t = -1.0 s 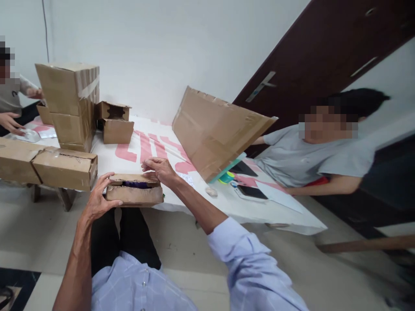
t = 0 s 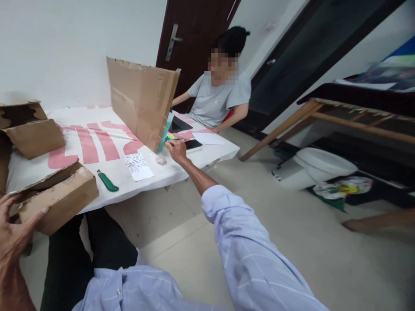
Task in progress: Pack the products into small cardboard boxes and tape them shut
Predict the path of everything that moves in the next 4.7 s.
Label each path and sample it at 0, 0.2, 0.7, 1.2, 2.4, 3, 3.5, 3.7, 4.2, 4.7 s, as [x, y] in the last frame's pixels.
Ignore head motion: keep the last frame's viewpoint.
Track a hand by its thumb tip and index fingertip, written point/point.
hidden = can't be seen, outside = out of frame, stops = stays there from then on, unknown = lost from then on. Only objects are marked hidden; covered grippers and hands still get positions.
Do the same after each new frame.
crumpled ball of clear tape: [161, 160] [161, 160] [159, 160] [158, 160] [159, 161] [110, 210] [75, 242] [66, 250] [58, 262] [54, 262]
right hand: [166, 144]/[166, 149] [166, 144]/[164, 147] [160, 163]/[158, 165] [159, 166]/[157, 165] [159, 165]/[160, 160] [122, 211]/[110, 200] [79, 255]/[82, 234] [71, 264]/[76, 242] [65, 271]/[75, 254] [74, 253]/[68, 233]

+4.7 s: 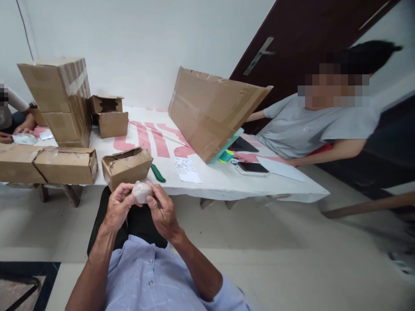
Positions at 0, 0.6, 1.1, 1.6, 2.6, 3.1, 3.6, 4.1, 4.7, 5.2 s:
crumpled ball of clear tape: [141, 192] [144, 194] [173, 179] [217, 171] [214, 174] stops
left hand: [136, 195]/[136, 187] [141, 199]/[142, 186] [156, 202]/[153, 186] [113, 178]/[108, 175] [107, 163]/[109, 158] [115, 172]/[111, 159] [122, 189]/[110, 158] stops
right hand: [147, 196]/[142, 184] [151, 191]/[139, 186] [180, 177]/[174, 173] [214, 163]/[211, 165] [143, 171]/[139, 162] [146, 170]/[145, 172] [142, 185]/[145, 184] [136, 174]/[133, 168] [136, 171]/[133, 170] [134, 170]/[136, 173]

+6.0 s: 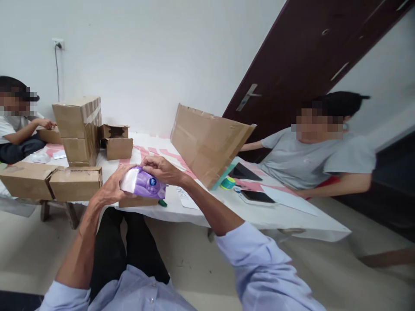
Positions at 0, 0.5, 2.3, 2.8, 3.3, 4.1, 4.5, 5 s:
small cardboard box: [138, 199] [138, 199] [146, 187] [145, 181] [124, 167] [119, 151] [117, 155] [117, 155]
small cardboard box: [76, 183] [76, 183] [76, 183] [76, 183] [76, 183] [76, 183] [76, 183] [89, 183]
open small cardboard box: [117, 143] [117, 143] [117, 143] [117, 143] [117, 143] [122, 128] [126, 135] [126, 135]
purple product pack: [143, 182] [134, 162] hidden [120, 160] hidden hidden hidden hidden
green utility knife: [162, 203] [162, 203] [162, 203] [162, 203] [162, 203] [159, 194] [158, 194] [157, 191]
left hand: [136, 194]/[135, 165] [132, 169]/[124, 161] unknown
right hand: [143, 167]/[145, 170] [145, 166]/[143, 154] [163, 184]/[159, 182] [162, 179]/[161, 183] unknown

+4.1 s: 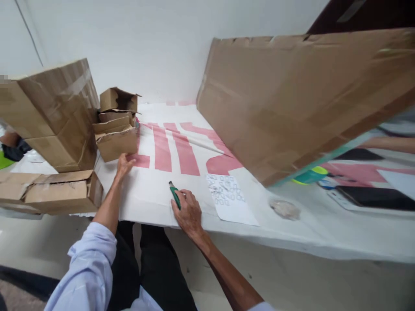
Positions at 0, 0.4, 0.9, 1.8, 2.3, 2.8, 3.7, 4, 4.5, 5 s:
small cardboard box: [65, 193] [65, 193] [80, 192] [132, 198] [140, 212] [144, 217] [152, 210] [131, 206] [131, 213] [134, 213]
open small cardboard box: [119, 104] [126, 113] stops
green utility knife: [176, 196] [175, 198] [172, 196] [171, 201] hidden hidden [146, 279] [146, 279] hidden hidden
small white label sticker: hidden hidden [92, 185] [92, 185] [92, 185] [92, 185] [92, 185] [92, 185] [92, 185] [136, 209]
left hand: [135, 160]/[131, 155] [114, 204]/[109, 176] [83, 200]/[89, 170] [112, 220]/[102, 177] [120, 239]/[104, 211] [123, 246]/[106, 201] [136, 253]/[118, 206] [118, 245]/[98, 207] [128, 247]/[102, 210] [128, 248]/[105, 210]
right hand: [175, 199]/[174, 193] [175, 200]/[173, 194] [172, 196]/[170, 190] [174, 198]/[171, 191] [178, 203]/[173, 196] [183, 202]/[179, 194] [176, 199]/[176, 189] [158, 204]/[154, 194] [115, 227]/[117, 226] [116, 230]/[122, 231]

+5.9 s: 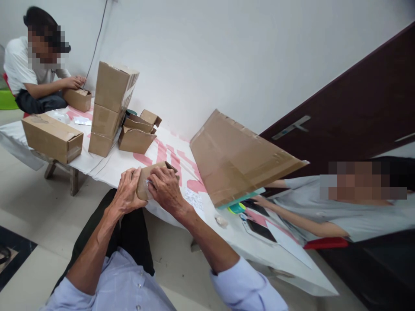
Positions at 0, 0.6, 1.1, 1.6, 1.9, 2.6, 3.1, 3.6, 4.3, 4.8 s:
small cardboard box: [153, 180] [154, 180] [155, 180] [157, 181] [160, 181] stops
small white label sticker: [148, 183] [149, 184] [150, 184] [150, 184] [149, 184] [151, 185] stops
left hand: [144, 199]/[143, 167] [145, 200]/[144, 168] [145, 200]/[146, 169] [146, 199]/[147, 169] [146, 198]/[149, 169] [147, 199]/[151, 170] stops
right hand: [149, 180]/[148, 182] [151, 182]/[149, 183] [152, 181]/[151, 184] [152, 181]/[152, 185] [153, 182]/[153, 186] [155, 184]/[155, 187] [158, 184]/[155, 185] [156, 182]/[156, 188] [159, 181]/[157, 184] [156, 184]/[157, 189]

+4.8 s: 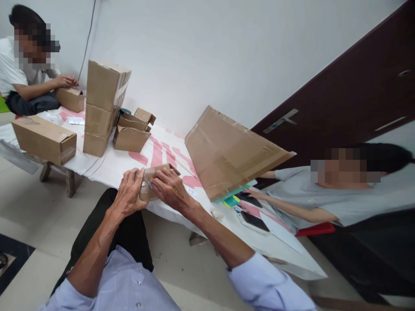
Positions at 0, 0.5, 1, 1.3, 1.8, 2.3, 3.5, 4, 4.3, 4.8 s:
small cardboard box: [156, 181] [156, 181] [157, 182] [157, 182] [156, 182] [157, 183] [156, 184] [149, 179] [136, 171] [139, 167]
small white label sticker: [150, 184] [150, 185] [150, 186] [150, 185] [150, 185] [151, 184] [148, 184] [171, 176] [211, 183] [203, 193]
left hand: [143, 198]/[147, 169] [143, 199]/[147, 170] [143, 199]/[148, 170] [144, 199]/[149, 170] [143, 199]/[148, 170] [144, 198]/[149, 170] [142, 198]/[148, 170] [134, 196]/[137, 165] [122, 184]/[117, 158] [132, 185]/[126, 160]
right hand: [151, 182]/[152, 187] [151, 182]/[152, 187] [150, 183]/[151, 187] [152, 183]/[151, 187] [151, 183]/[150, 187] [150, 182]/[150, 185] [152, 184]/[151, 188] [175, 176]/[174, 180] [212, 184]/[212, 188] [203, 196]/[202, 198]

